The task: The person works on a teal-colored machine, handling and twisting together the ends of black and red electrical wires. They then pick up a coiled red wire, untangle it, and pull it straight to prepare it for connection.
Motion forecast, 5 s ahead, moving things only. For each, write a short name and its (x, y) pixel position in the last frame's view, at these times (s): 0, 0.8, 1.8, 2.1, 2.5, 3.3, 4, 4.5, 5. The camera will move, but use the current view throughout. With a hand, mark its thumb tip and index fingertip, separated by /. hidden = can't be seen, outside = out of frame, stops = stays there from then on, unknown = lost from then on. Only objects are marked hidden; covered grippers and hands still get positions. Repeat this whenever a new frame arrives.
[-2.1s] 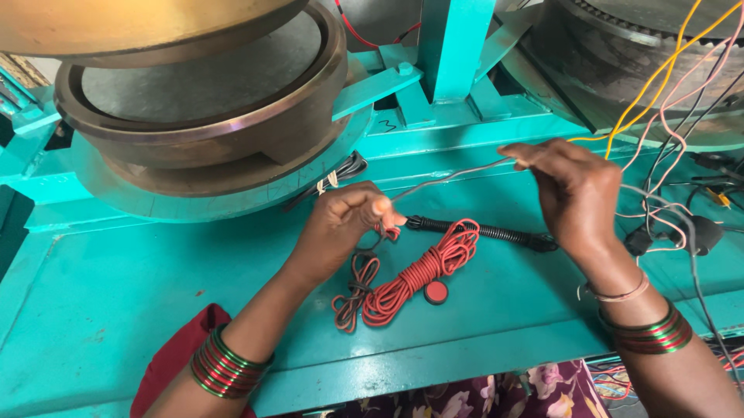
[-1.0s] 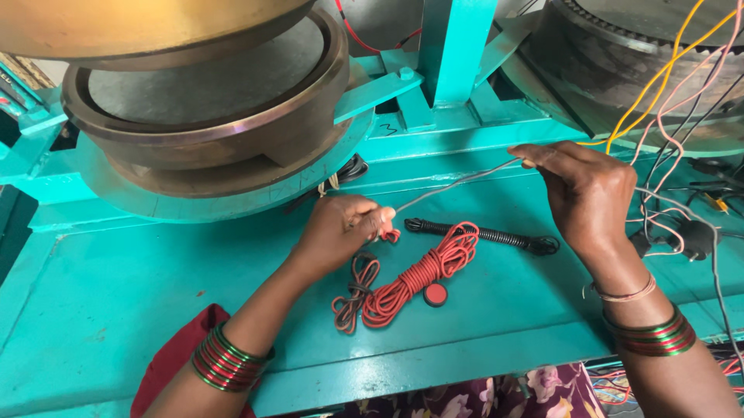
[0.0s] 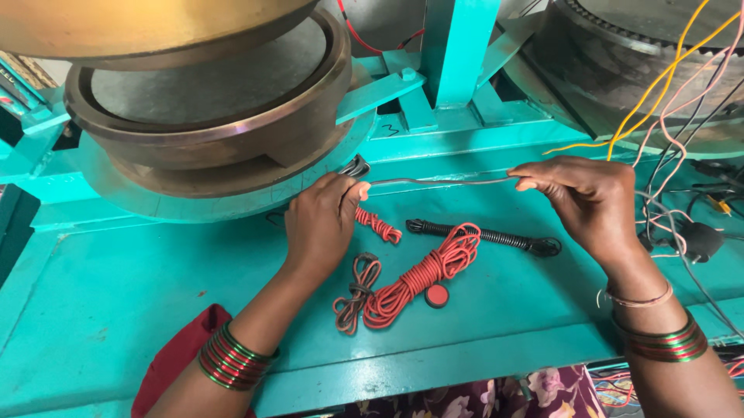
long dark grey wire: (488, 181) (455, 192) (465, 184) (479, 164) (502, 143) (486, 171) (534, 164) (537, 163) (484, 194)
left hand: (366, 183)/(358, 192) (397, 214)/(395, 214) (382, 200)/(397, 198) (301, 163)/(346, 181) (224, 145)/(282, 179) (402, 222)/(391, 181) (420, 247)/(413, 236) (440, 287)/(437, 266) (414, 229)/(408, 222)
right hand: (530, 177)/(520, 172) (465, 203)/(463, 180) (496, 190)/(481, 175) (520, 169)/(509, 162) (573, 142)/(560, 148) (520, 170)/(512, 160) (612, 147)/(597, 143) (597, 146)/(579, 143) (493, 185)/(493, 164)

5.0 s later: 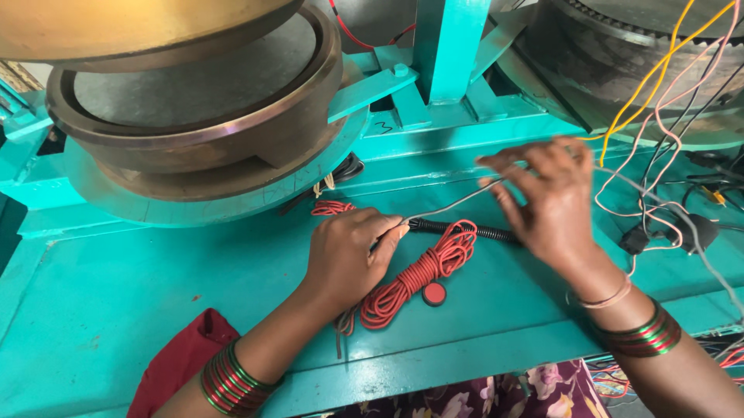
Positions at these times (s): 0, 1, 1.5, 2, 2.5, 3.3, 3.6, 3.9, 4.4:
long dark grey wire: (477, 193) (451, 196) (461, 200) (476, 181) (447, 195) (427, 202) (436, 194) (432, 197) (437, 186)
left hand: (407, 229)/(401, 223) (406, 241)/(406, 220) (417, 250)/(428, 233) (413, 257)/(427, 236) (388, 215)/(395, 205) (369, 189)/(362, 170) (376, 199)/(371, 186) (365, 198)/(368, 196) (364, 197)/(358, 164)
right hand: (486, 182)/(485, 161) (473, 201)/(474, 194) (483, 191)/(484, 187) (504, 169)/(505, 169) (482, 206)/(464, 185) (480, 221)/(446, 198) (487, 208)/(460, 187) (487, 210)/(456, 189) (488, 199)/(465, 183)

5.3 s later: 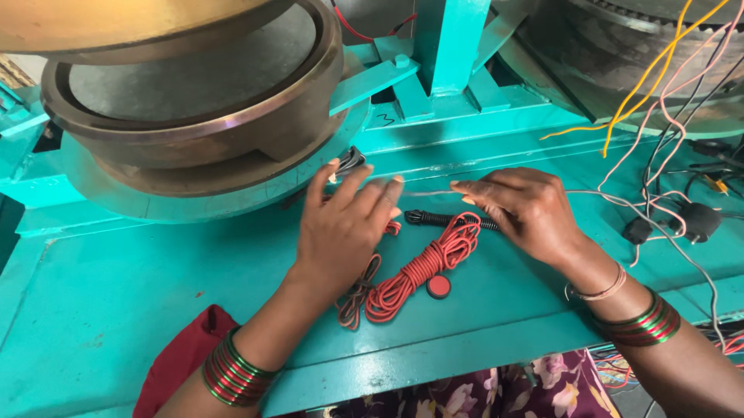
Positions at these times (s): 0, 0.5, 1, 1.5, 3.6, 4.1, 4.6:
long dark grey wire: (439, 193) (478, 196) (535, 223) outside outside outside outside
left hand: (393, 212)/(398, 179) (334, 179)/(338, 158) (331, 180)/(349, 158) (644, 215)/(659, 80) outside outside outside
right hand: (484, 207)/(457, 185) (588, 230)/(580, 204) (738, 324)/(713, 309) outside unknown

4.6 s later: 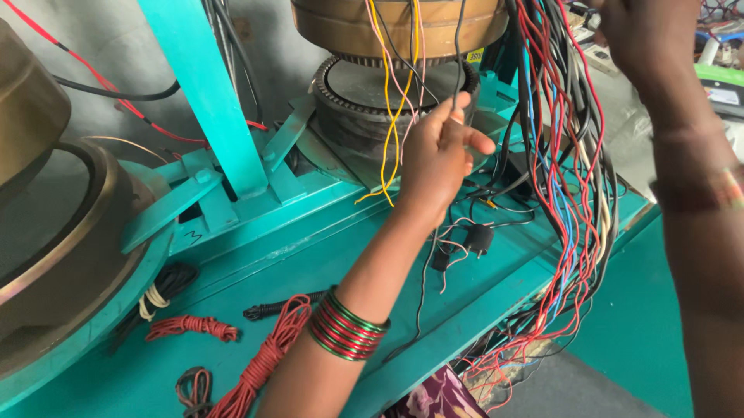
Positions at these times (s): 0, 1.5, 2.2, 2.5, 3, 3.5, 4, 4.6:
long dark grey wire: (459, 52) (515, 157) (514, 178) (527, 210) (637, 264) (597, 250) (597, 250) hidden
left hand: (460, 112)/(471, 97) (498, 229)/(516, 259) (510, 327)/(520, 354) (521, 350)/(532, 366) (505, 380)/(503, 369) (370, 417)/(365, 397) (224, 348)/(222, 342) (189, 323)/(193, 316)
right hand: (608, 10)/(597, 23) (545, 206)/(525, 190) (508, 248)/(512, 224) (527, 260)/(512, 258) (631, 287)/(626, 278) (603, 283)/(631, 268) (357, 302)/(343, 297) (268, 314)/(259, 300)

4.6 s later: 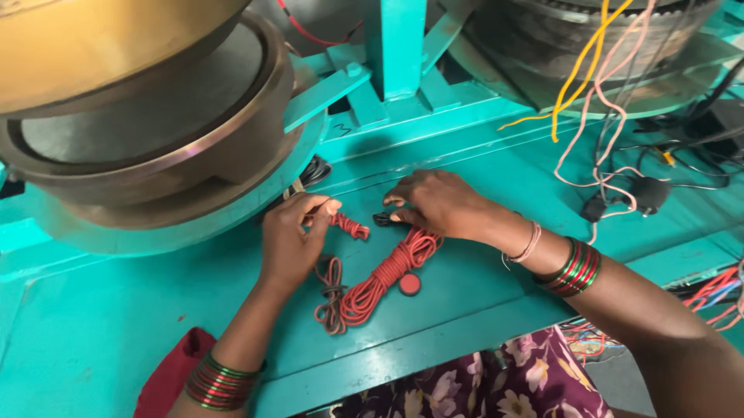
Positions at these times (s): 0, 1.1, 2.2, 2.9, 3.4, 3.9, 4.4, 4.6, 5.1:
small red wire bundle: (341, 222) (341, 222) (341, 222) (341, 222) (341, 222) (336, 216) (371, 191) (370, 190) (355, 174)
left hand: (330, 206)/(333, 201) (357, 202)/(352, 198) unknown
right hand: (396, 220)/(388, 205) (393, 213)/(388, 209) (395, 215)/(387, 207) (392, 219)/(382, 206) (392, 213)/(384, 207) (390, 211)/(383, 201) (391, 194)/(390, 159) (384, 209)/(380, 174) (382, 215)/(382, 159)

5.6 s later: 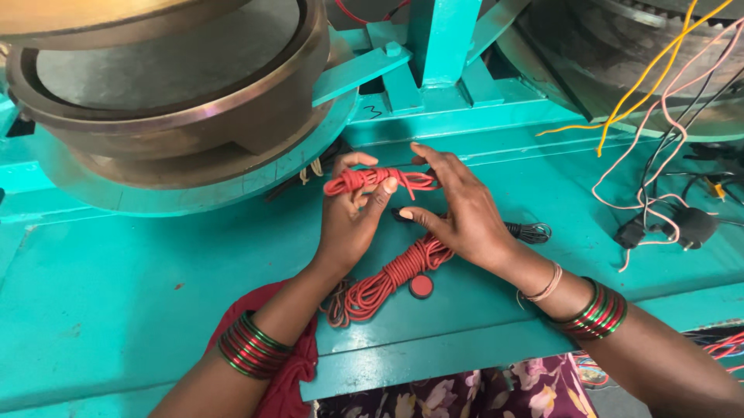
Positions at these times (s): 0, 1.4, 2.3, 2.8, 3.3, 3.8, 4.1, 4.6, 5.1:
small red wire bundle: (379, 178) (378, 184) (392, 195) (388, 192) (384, 190) (392, 188) (396, 194) (396, 194) (383, 180)
left hand: (390, 184)/(376, 164) (395, 189)/(393, 181) (413, 203)/(408, 192) (404, 200)/(402, 187) (403, 197)/(400, 185) (402, 192)/(406, 183) (408, 203)/(408, 182) (399, 199)/(404, 182) (389, 188)/(387, 167)
right hand: (401, 218)/(415, 143) (409, 213)/(407, 177) (427, 180)/(424, 180) (427, 185)/(417, 182) (418, 186)/(409, 176) (421, 184)/(413, 176) (433, 182)/(425, 180) (434, 185)/(422, 195) (412, 208)/(401, 203)

